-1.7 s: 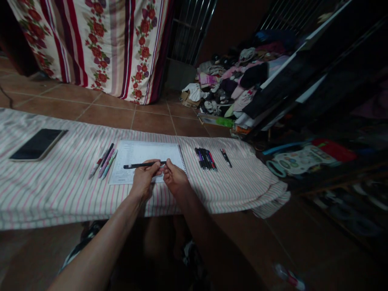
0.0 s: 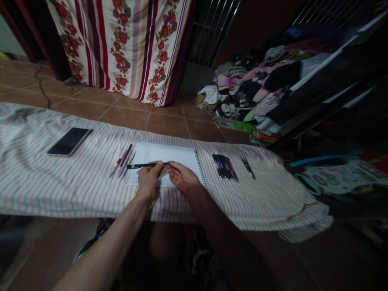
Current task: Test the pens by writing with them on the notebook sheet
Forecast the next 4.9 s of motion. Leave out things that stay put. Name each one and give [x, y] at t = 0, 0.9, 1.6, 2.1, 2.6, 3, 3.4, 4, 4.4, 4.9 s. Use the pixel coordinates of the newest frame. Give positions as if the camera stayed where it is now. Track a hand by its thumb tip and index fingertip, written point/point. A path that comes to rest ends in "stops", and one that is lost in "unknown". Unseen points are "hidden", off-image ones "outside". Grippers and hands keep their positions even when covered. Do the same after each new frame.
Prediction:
black pen barrel: [145, 165] [144, 165] [145, 165] [144, 165] [146, 165] [146, 165] [148, 166] [145, 166] [138, 165] [124, 165]
thin pen ink refill: hidden hidden [164, 162] [165, 163] [166, 163] [167, 165] [169, 166] [167, 166] [164, 165] [172, 159]
small silver pen tip cone: [169, 163] [170, 164] [171, 162] [179, 161] [176, 166] hidden hidden hidden hidden hidden
left hand: [164, 162]/[163, 163] [162, 163]/[160, 163] [161, 162]/[160, 163] [160, 163]/[159, 163] [161, 163]/[160, 164] [163, 163]/[162, 165] [164, 164]/[163, 165] [162, 164]/[160, 165] [153, 164]/[152, 164] [139, 164]/[139, 164]
right hand: [170, 163]/[171, 163] [171, 162]/[172, 163] [173, 161]/[174, 161] [179, 161]/[179, 159] [176, 166]/[176, 165] [177, 167]/[176, 162] [176, 168]/[174, 163] [173, 167]/[170, 166] [176, 166]/[173, 166] [183, 162]/[181, 161]

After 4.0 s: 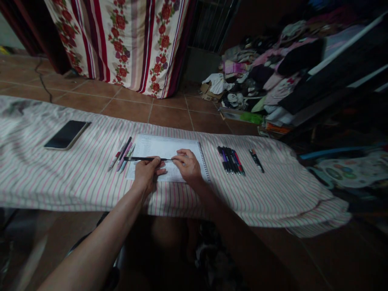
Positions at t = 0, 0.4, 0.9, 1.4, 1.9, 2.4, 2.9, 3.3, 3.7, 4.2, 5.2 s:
black pen barrel: [144, 159] [136, 159] [121, 159] [124, 160] [130, 160] [138, 162] [150, 162] [147, 209] hidden hidden hidden
thin pen ink refill: [168, 159] [165, 159] [173, 152] [171, 153] [170, 156] stops
left hand: [162, 157]/[160, 159] [152, 158]/[151, 158] [138, 158]/[137, 158] [140, 159]/[140, 158] [147, 159]/[146, 159] [156, 164]/[155, 161] [145, 163]/[143, 161] [140, 226]/[144, 206] unknown
right hand: [174, 160]/[171, 160] [177, 160]/[174, 159] [185, 155]/[183, 155] [183, 153]/[180, 154] [182, 152]/[179, 150] [159, 164]/[159, 161] [173, 164]/[175, 158] [178, 210]/[181, 190] unknown

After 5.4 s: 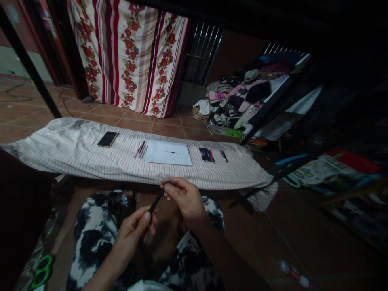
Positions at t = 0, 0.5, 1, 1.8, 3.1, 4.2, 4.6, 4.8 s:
black pen barrel: [153, 205] [155, 207] [158, 208] [169, 177] [171, 160] [168, 163] stops
thin pen ink refill: [168, 151] [168, 151] [168, 151] [168, 151] [169, 151] [181, 140] [179, 138] [180, 137]
left hand: [153, 213]/[158, 212] [154, 210]/[158, 200] [163, 208]/[166, 200] [170, 177]/[173, 177] [171, 161]/[174, 162] [168, 163]/[171, 165] [167, 162]/[169, 161] [167, 161]/[169, 159]
right hand: [164, 185]/[162, 183] [164, 202]/[157, 195] [165, 198]/[162, 193] [181, 160]/[179, 159] [172, 151]/[171, 152] [181, 141]/[180, 140] [182, 140]/[183, 139] [183, 138]/[183, 138]

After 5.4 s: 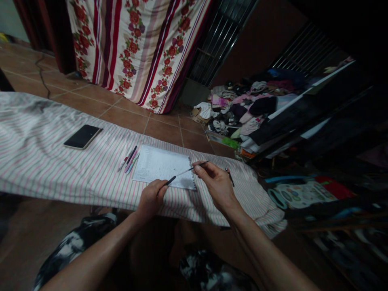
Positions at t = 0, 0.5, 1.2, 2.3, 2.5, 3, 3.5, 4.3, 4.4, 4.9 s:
black pen barrel: [164, 186] [164, 186] [166, 186] [156, 182] [156, 183] [167, 222] outside hidden hidden hidden
thin pen ink refill: [193, 168] [190, 169] [179, 175] [167, 171] [166, 172] [183, 204] outside hidden hidden hidden
small silver pen tip cone: hidden hidden hidden [174, 165] [179, 164] [221, 221] outside hidden hidden hidden
left hand: [166, 187]/[169, 183] [166, 187]/[170, 184] [167, 188]/[172, 184] [158, 183]/[162, 179] [158, 185]/[162, 181] [176, 226]/[177, 215] outside unknown
right hand: [196, 167]/[193, 167] [192, 168]/[190, 167] [180, 175]/[177, 172] [174, 167]/[171, 165] [179, 166]/[177, 164] [224, 223]/[218, 217] outside unknown

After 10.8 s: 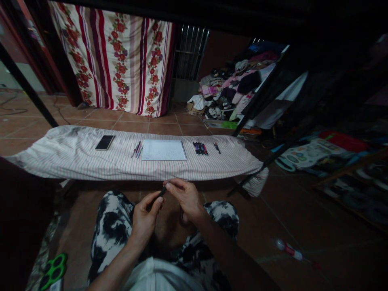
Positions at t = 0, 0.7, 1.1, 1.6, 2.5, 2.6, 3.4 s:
black pen barrel: [159, 196] [155, 190] [158, 190] [148, 185] [162, 169] [163, 168] [209, 159]
small silver pen tip cone: [166, 184] [158, 175] [162, 177] [146, 165] [151, 154] [153, 153] [194, 150]
left hand: [163, 198]/[163, 192] [157, 188]/[159, 185] [162, 190]/[164, 188] [150, 175]/[152, 174] [157, 162]/[160, 160] [158, 161]/[161, 159] [172, 166]/[175, 163]
right hand: [166, 184]/[163, 183] [163, 177]/[162, 174] [162, 177]/[160, 179] [160, 174]/[159, 165] [159, 171]/[154, 161] [161, 169]/[156, 159] [199, 151]/[199, 153]

